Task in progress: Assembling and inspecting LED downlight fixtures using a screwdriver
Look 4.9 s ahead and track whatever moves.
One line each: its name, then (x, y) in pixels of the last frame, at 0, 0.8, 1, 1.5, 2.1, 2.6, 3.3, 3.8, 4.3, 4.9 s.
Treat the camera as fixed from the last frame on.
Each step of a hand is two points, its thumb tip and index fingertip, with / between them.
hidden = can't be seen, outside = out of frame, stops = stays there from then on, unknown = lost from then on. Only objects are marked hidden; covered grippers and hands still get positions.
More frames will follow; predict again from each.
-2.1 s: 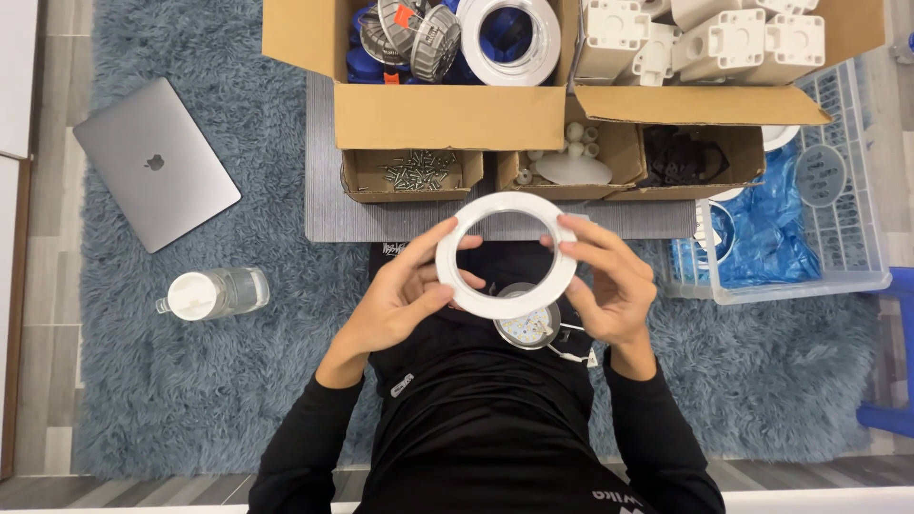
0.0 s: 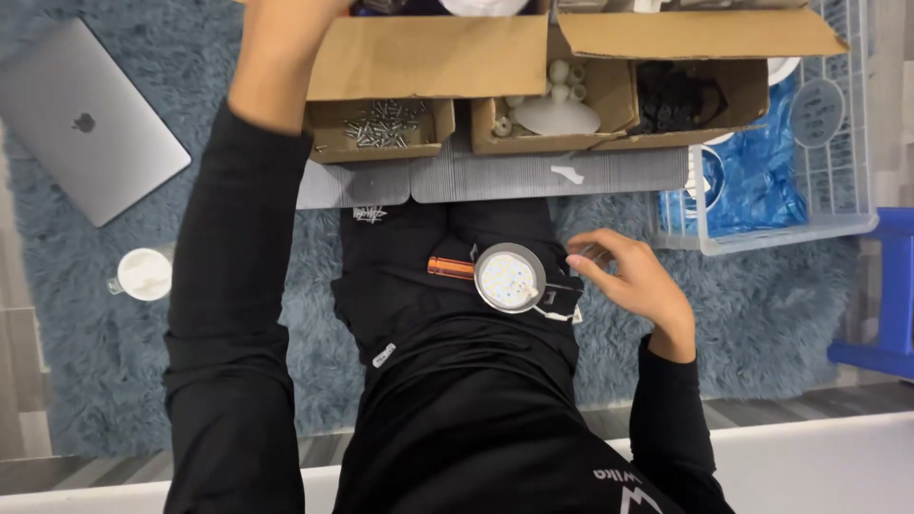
round metal LED housing with white driver: (510, 277) (510, 277) (510, 277) (510, 277) (531, 324) (470, 279) (409, 240) (427, 241) (429, 247) (436, 244)
orange-handled screwdriver: (451, 267) (446, 262) (444, 260) (467, 225) (494, 250) (798, 298) (670, 264) (644, 289) (648, 280) (657, 252)
left hand: (402, 3)/(367, 19) (502, 294)/(481, 255) (488, 338)/(481, 280) (518, 318)/(494, 263) (538, 357)/(545, 259) (456, 307)/(506, 233) (355, 240)/(445, 170) (384, 246)/(455, 174) (388, 251)/(461, 177) (387, 241)/(464, 186)
right hand: (570, 259)/(567, 244) (446, 276)/(457, 258) (452, 273)/(461, 257) (474, 239)/(472, 228) (492, 270)/(483, 231) (878, 342)/outside (721, 281)/(823, 271) (646, 299)/(777, 309) (639, 296)/(798, 276) (670, 254)/(838, 260)

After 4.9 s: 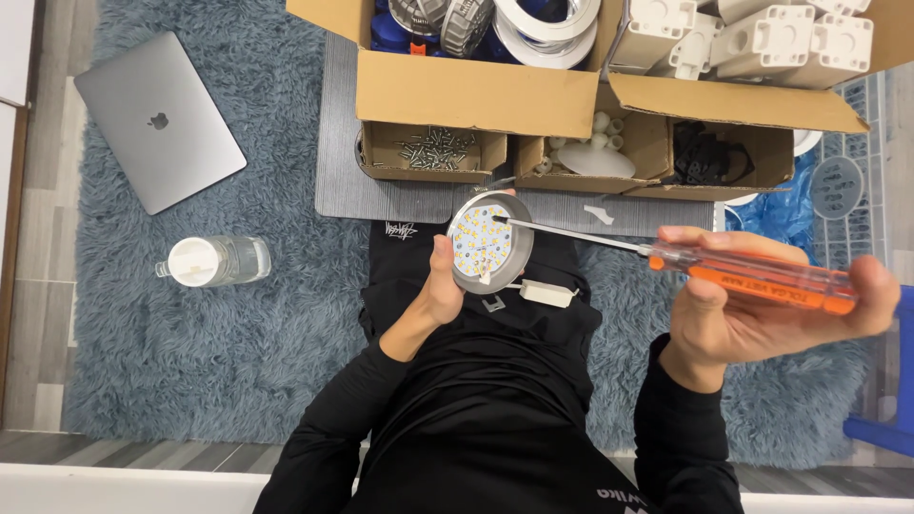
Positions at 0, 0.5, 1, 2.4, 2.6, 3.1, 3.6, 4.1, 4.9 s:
orange-handled screwdriver: (693, 263) (686, 260) (686, 262) (656, 280) (649, 295) (647, 284) (655, 275) (655, 279) (651, 294)
left hand: (439, 238)/(508, 202) (447, 237)/(513, 198) (462, 241)/(524, 218) (449, 228)/(519, 229) (457, 227)/(518, 222) (447, 226)/(510, 217) (429, 215)/(500, 208) (432, 216)/(503, 210) (447, 222)/(512, 213)
right hand: (702, 269)/(857, 275) (693, 269)/(841, 268) (683, 281)/(885, 289) (668, 302)/(811, 299) (642, 317)/(807, 319) (718, 313)/(823, 317) (670, 290)/(799, 278) (665, 300)/(794, 285) (702, 313)/(710, 317)

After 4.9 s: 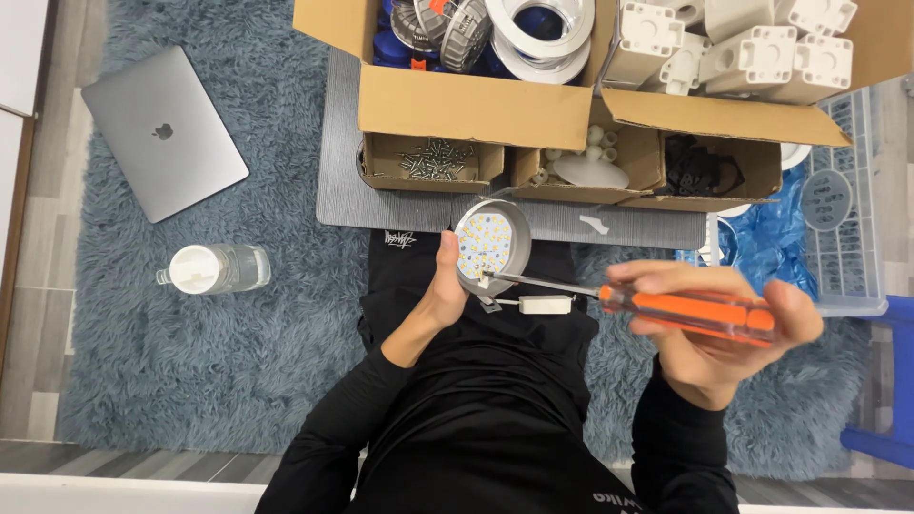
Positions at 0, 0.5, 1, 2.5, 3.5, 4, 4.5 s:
round metal LED housing with white driver: (490, 246) (491, 248) (498, 255) outside outside stops
orange-handled screwdriver: (643, 303) (648, 302) (657, 299) (606, 311) stops
white plastic trim ring: (794, 154) (794, 154) (794, 154) (794, 154) (794, 154) (794, 154) (798, 128)
left hand: (445, 232)/(509, 224) (453, 236)/(509, 226) (458, 243)/(519, 236) outside outside (425, 98)/(422, 49) (559, 265)/(574, 214)
right hand: (692, 321)/(698, 324) (669, 320)/(726, 307) (652, 316)/(801, 286) (594, 310)/(609, 288) (627, 303)/(626, 298) (785, 167)/(789, 174) (774, 155)/(776, 168)

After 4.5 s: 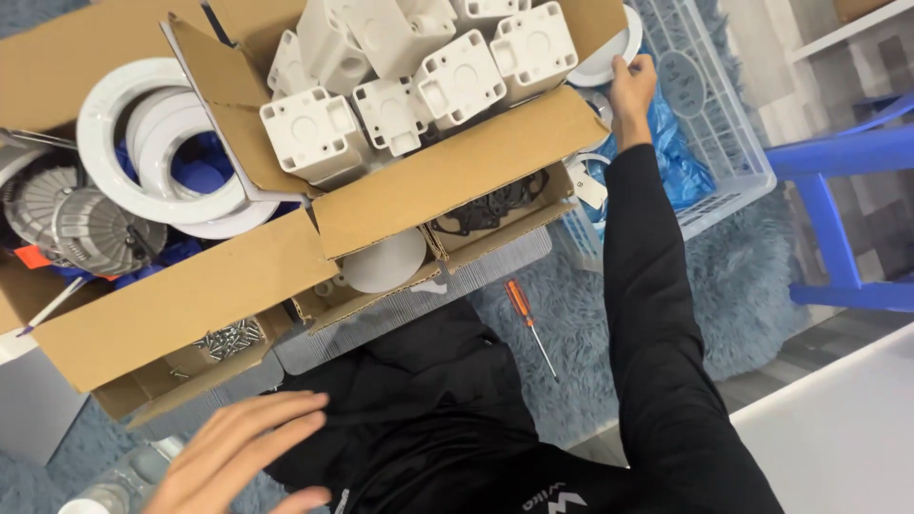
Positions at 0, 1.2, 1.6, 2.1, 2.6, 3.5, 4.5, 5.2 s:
white plastic trim ring: (607, 46) outside outside outside outside outside outside outside
frosted white diffuser disc: (604, 47) outside outside outside outside hidden hidden (122, 512)
round metal LED housing with short wire: hidden (408, 453) (351, 474) (332, 485) (283, 502) outside outside outside
left hand: (332, 494)/(325, 416) (441, 501)/(369, 461) outside/(301, 492) outside/(272, 491) outside/(210, 496) outside/(200, 422) outside/(123, 430) outside/(55, 448)
right hand: (618, 53)/(626, 67) (390, 450)/(388, 423) (370, 473)/(338, 391) (362, 478)/(335, 393) (313, 484)/(287, 395) outside/(255, 435) outside/(139, 478) outside/(273, 467)

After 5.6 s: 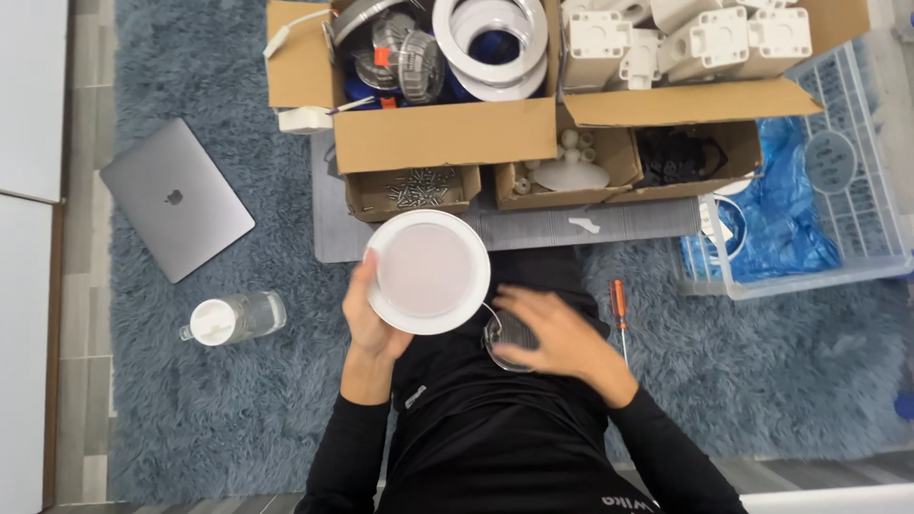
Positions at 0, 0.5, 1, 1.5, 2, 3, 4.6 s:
white plastic trim ring: (427, 271) (472, 264) (446, 250) (455, 258) (481, 298) (518, 226) (489, 33)
frosted white diffuser disc: (427, 271) (495, 274) (590, 199) (563, 170) stops
left hand: (362, 250)/(407, 227) (454, 261)/(473, 254) (424, 252)/(454, 244) (415, 263)/(441, 241) (472, 315)/(488, 308) (468, 243)/(466, 211) (515, 93)/(504, 43)
right hand: (498, 344)/(497, 301) (526, 285)/(533, 247) (631, 214)/(634, 215) (592, 201)/(594, 194) (514, 279)/(504, 239) (571, 238)/(579, 215) (605, 297)/(621, 279)

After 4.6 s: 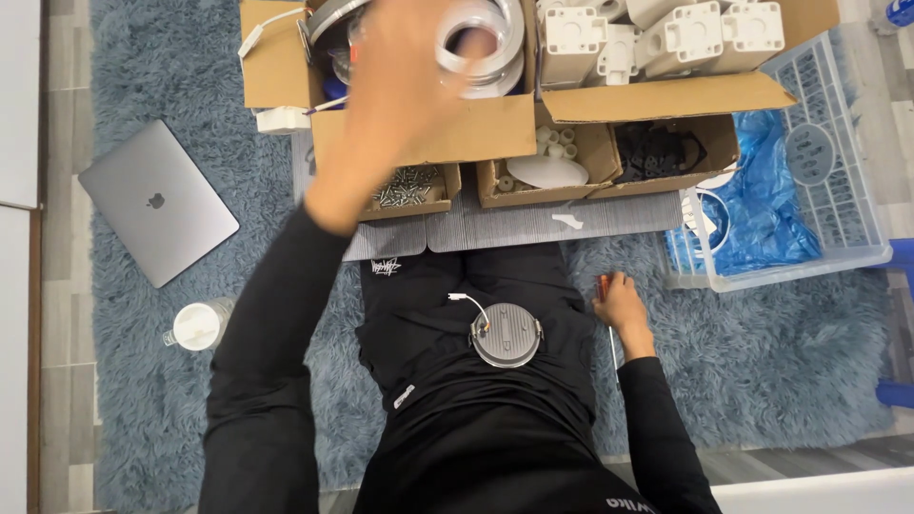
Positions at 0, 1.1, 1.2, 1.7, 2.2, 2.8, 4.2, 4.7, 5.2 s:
orange-handled screwdriver: (607, 307) (759, 310) (741, 309) (654, 291) (651, 291) (639, 301) (657, 281) (645, 299) (641, 297)
round metal LED housing with short wire: (506, 334) (479, 299) (460, 279) (444, 259) (452, 261) (452, 262) (465, 270) (470, 271) (461, 260)
left hand: (501, 96)/(489, 46) (468, 295)/(510, 279) (433, 266)/(495, 253) (409, 252)/(477, 222) (416, 256)/(483, 223) (417, 260)/(479, 223) (435, 268)/(494, 229) (445, 269)/(496, 234) (430, 255)/(490, 226)
right hand: (596, 296)/(611, 277) (805, 322)/(874, 294) (794, 323)/(856, 298) (692, 300)/(740, 285) (691, 301)/(739, 288) (667, 329)/(732, 297) (669, 283)/(770, 288) (645, 330)/(768, 308) (663, 308)/(774, 300)

